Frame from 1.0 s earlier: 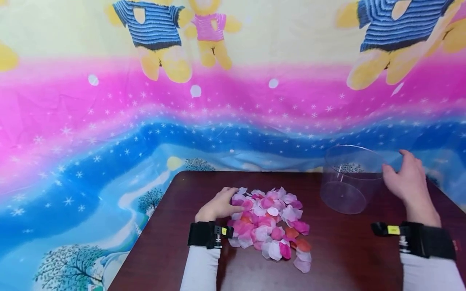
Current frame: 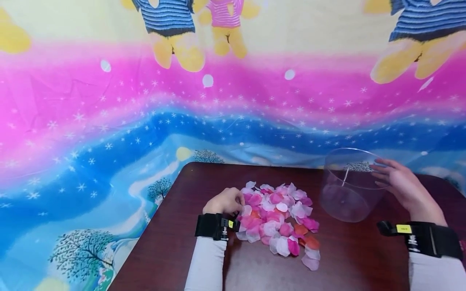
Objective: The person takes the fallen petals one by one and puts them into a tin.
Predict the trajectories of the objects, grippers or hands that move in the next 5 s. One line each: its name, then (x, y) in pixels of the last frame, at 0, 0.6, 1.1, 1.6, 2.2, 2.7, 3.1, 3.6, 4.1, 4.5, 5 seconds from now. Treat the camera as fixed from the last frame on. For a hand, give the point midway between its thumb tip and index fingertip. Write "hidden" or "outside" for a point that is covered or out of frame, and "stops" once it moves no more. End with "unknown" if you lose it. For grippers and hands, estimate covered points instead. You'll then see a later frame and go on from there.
clear plastic tub: (352, 185) (334, 192) stops
pale pink petal: hidden (245, 199) (277, 167) (317, 182) (320, 214) stops
bright pink petal: hidden hidden hidden hidden hidden hidden (251, 199) (259, 174) (298, 165) (323, 179) (337, 222)
left hand: (244, 209) (243, 197) (275, 169) (315, 181) (253, 175) (253, 198) (255, 199) (256, 176) (293, 166) (318, 181) (313, 180)
right hand: (378, 163) (361, 172) stops

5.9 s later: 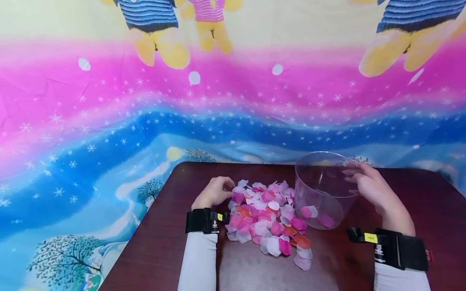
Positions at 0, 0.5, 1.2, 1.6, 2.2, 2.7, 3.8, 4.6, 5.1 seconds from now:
magenta petal: (238, 197) (239, 199) (246, 183) (264, 168) (305, 173) (321, 186) (305, 215) stops
bunch of red and pink petals: hidden hidden hidden hidden hidden hidden hidden (267, 198) (266, 188)
left hand: (235, 190) (237, 199) (244, 181) (261, 168) (299, 175) (316, 185) (256, 180) (267, 196) (264, 189)

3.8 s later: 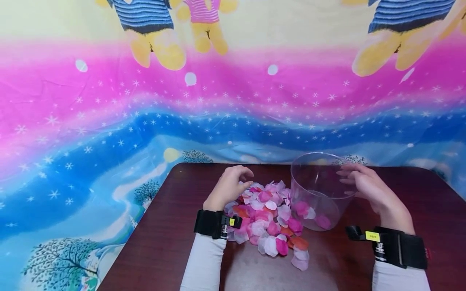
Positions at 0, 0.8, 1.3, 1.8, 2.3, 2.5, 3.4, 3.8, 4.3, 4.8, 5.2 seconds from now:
bunch of red and pink petals: hidden (265, 198) (264, 188) (275, 166) (312, 174) (317, 184) (312, 220) stops
whitish pink petal: hidden hidden hidden hidden hidden hidden hidden hidden (241, 187) (247, 181) (255, 165)
left hand: (253, 180) (264, 195) (261, 188) (271, 170) (307, 182) (311, 188) (251, 164) (241, 182) (247, 190) (245, 178) (251, 164)

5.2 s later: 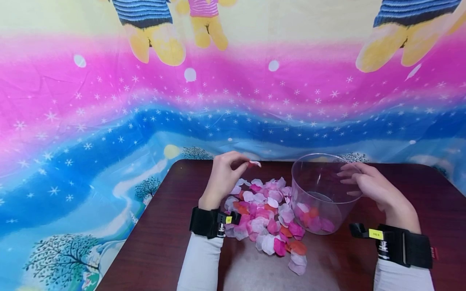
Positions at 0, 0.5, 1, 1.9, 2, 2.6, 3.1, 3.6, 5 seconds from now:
whitish pink petal: (255, 163) (294, 174) (310, 190) (303, 212) (303, 212) (303, 212) (303, 212) (303, 212) hidden
light pink petal: hidden hidden hidden (248, 197) (248, 197) (251, 193) (248, 177) (268, 163) (299, 209)
left hand: (251, 162) (287, 171) (306, 184) (244, 189) (245, 192) (249, 190) (246, 175) (263, 164) (290, 178)

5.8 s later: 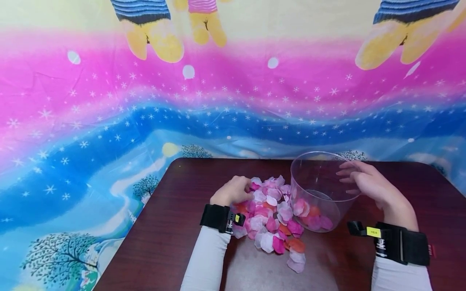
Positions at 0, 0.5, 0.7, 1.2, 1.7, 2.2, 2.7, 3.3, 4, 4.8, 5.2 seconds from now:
pale lilac petal: hidden (255, 192) (252, 190) (251, 168) (299, 170) (308, 182) (316, 222) stops
bunch of orange and pink petals: hidden hidden hidden hidden hidden hidden hidden hidden (263, 204) (253, 187) (253, 178)
left hand: (254, 196) (254, 193) (253, 188) (248, 166) (291, 170) (304, 178) (295, 175) (259, 187) (263, 207) (252, 186) (250, 178)

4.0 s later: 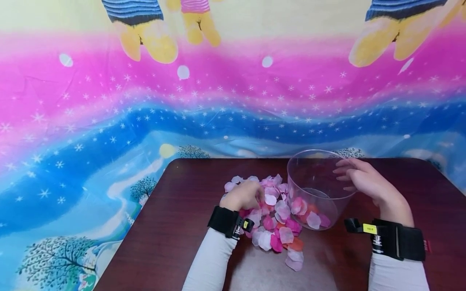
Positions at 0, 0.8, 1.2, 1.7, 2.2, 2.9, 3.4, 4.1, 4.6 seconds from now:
bunch of orange and pink petals: (260, 203) (249, 187) (250, 178) (256, 167) (269, 162) (293, 165) (298, 167) (307, 174) (307, 182)
left hand: (260, 206) (249, 185) (246, 177) (251, 166) (263, 163) (285, 167) (292, 170) (300, 178) (302, 180)

